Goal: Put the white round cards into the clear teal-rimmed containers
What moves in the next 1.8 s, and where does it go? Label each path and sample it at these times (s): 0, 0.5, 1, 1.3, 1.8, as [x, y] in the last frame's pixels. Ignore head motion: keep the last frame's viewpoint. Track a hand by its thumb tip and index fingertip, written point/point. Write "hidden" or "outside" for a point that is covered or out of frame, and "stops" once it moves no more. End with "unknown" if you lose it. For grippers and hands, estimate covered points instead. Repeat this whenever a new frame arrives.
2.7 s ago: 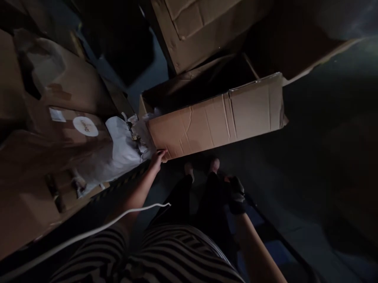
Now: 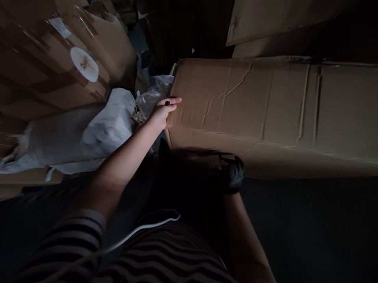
long brown cardboard box: [269, 118] [269, 118] [278, 121] [280, 119] [273, 122]
black marker pen: [225, 160] [212, 162] [244, 167] [241, 167] [247, 173]
right hand: [218, 166]/[218, 164] [212, 168]/[211, 167] [237, 169]/[238, 167] [235, 171]/[235, 167] [242, 175]/[241, 173]

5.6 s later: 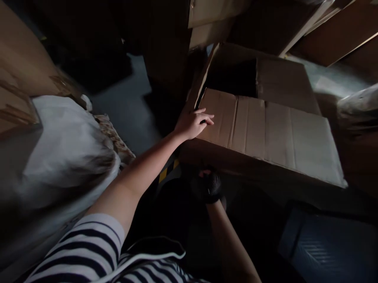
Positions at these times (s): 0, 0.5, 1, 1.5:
black marker pen: [206, 171] [212, 167] [197, 168] [206, 167]
right hand: [202, 173]/[199, 174] [211, 171]/[207, 169] [195, 172]/[193, 168] [206, 172]/[202, 170]

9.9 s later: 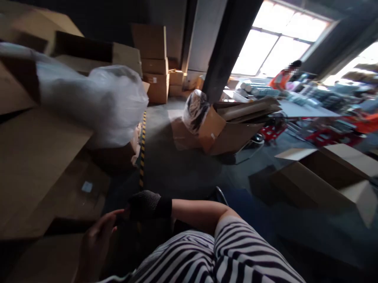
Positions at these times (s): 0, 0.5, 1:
black marker pen: [126, 213] [187, 154] [217, 145]
left hand: [115, 215]/[120, 212] [186, 154]/[182, 155] [210, 144]/[213, 144]
right hand: [126, 217]/[126, 214] [191, 151]/[190, 153] [226, 144]/[221, 149]

